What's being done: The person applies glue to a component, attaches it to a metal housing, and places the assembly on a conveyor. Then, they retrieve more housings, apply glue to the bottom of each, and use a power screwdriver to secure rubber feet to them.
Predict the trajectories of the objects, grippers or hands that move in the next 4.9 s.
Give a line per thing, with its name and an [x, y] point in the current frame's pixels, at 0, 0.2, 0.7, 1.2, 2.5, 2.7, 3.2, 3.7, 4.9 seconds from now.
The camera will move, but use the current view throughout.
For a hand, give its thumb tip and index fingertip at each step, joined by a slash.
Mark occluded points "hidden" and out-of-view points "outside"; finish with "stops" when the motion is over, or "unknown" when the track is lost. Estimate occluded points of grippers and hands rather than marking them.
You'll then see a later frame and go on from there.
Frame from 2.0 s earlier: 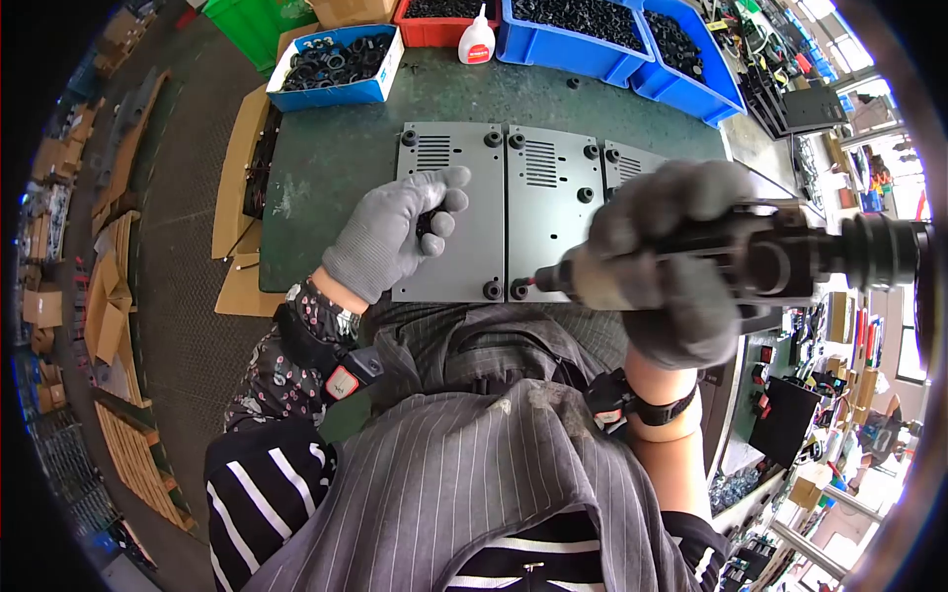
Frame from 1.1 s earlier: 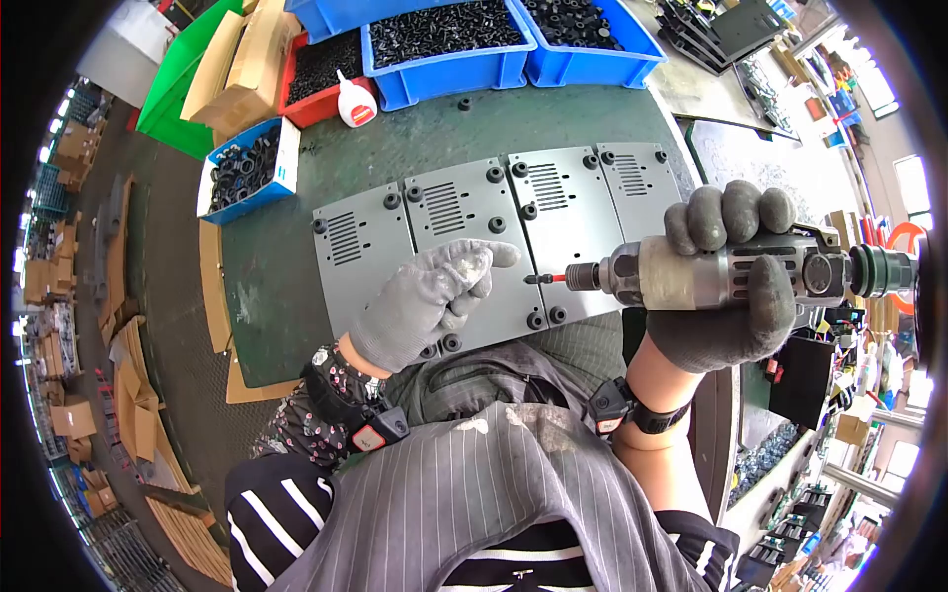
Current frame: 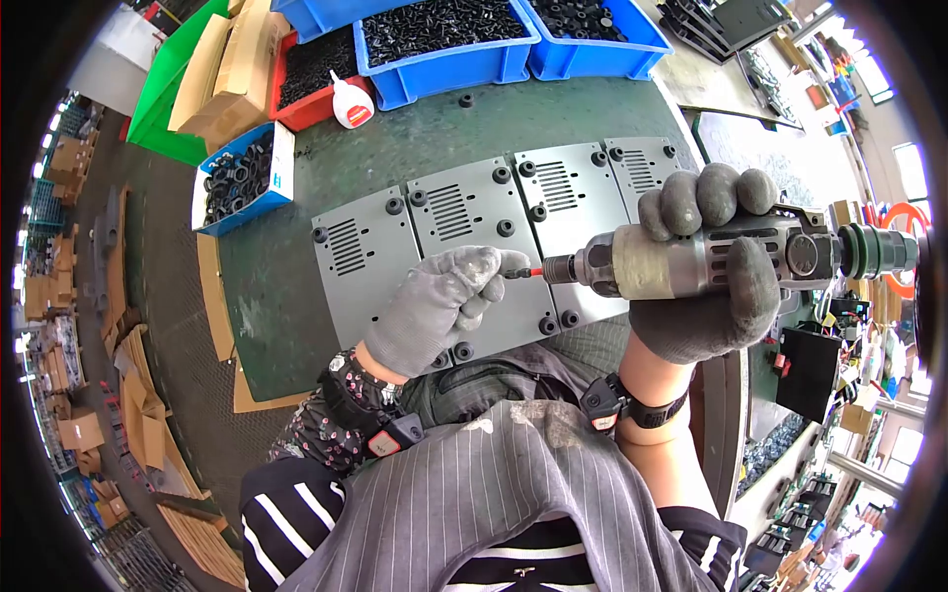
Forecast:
pneumatic screwdriver: [708, 259] [702, 261] [716, 273] [743, 275] [315, 355] [275, 376] [264, 394] [301, 389] [324, 368]
small black screw: [511, 274] [508, 275] [525, 276] [574, 306] [320, 409] [318, 409] [313, 409] [309, 408] [319, 401]
left hand: [488, 256]/[515, 265] [488, 256]/[516, 261] [498, 262]/[528, 263] [555, 275]/[565, 261] [355, 390]/[350, 376] [355, 389]/[344, 379] [360, 390]/[346, 369] [353, 396]/[346, 378] [362, 395]/[349, 371]
right hand: [755, 264]/[750, 175] [746, 267]/[743, 178] [754, 276]/[760, 205] [796, 279]/[790, 228] [290, 373]/[284, 301] [258, 403]/[251, 339] [259, 412]/[251, 342] [291, 397]/[272, 312] [313, 368]/[297, 291]

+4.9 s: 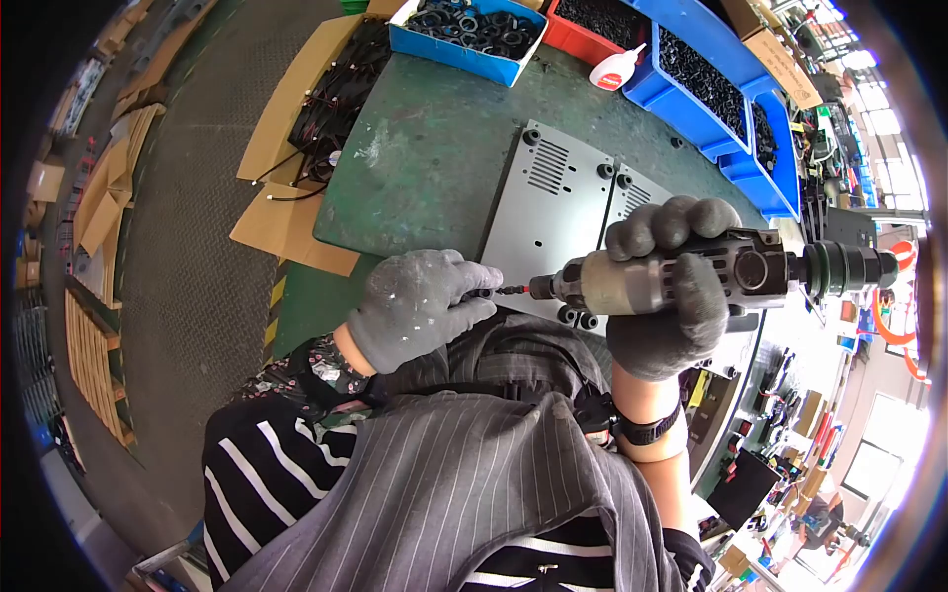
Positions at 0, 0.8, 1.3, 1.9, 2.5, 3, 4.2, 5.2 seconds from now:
pneumatic screwdriver: [674, 277] [589, 271] [844, 407] [758, 382] [768, 373] [772, 374] [782, 396] [742, 432]
left hand: [489, 307]/[494, 276] [489, 302]/[479, 279] [497, 308]/[494, 286] [587, 9]/[585, 10] [668, 40]/[664, 45] [686, 236]/[696, 224] [770, 247]/[786, 245] [504, 344]/[499, 305]
right hand: [691, 274]/[700, 208] [507, 281]/[535, 236] [758, 386]/[770, 336] [765, 374]/[767, 353] [761, 378]/[761, 349] [762, 377]/[762, 352] [762, 392]/[764, 370] [722, 417]/[738, 417]

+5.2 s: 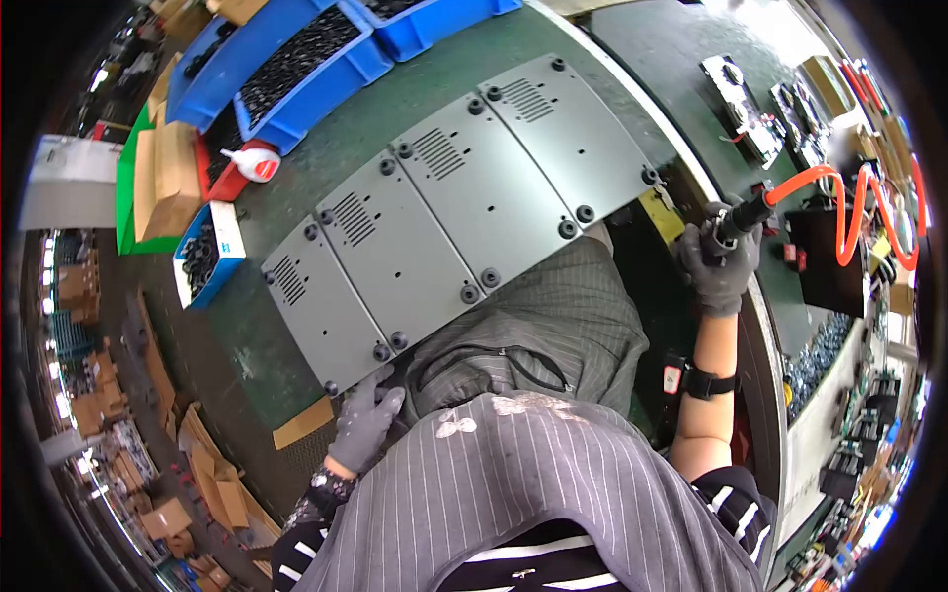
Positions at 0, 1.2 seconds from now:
pneumatic screwdriver: [721, 237] [684, 240]
grey metal housing: [320, 306] [300, 327]
grey metal housing: [391, 255] [371, 285]
right hand: [700, 229]/[717, 210] [591, 259]/[574, 267]

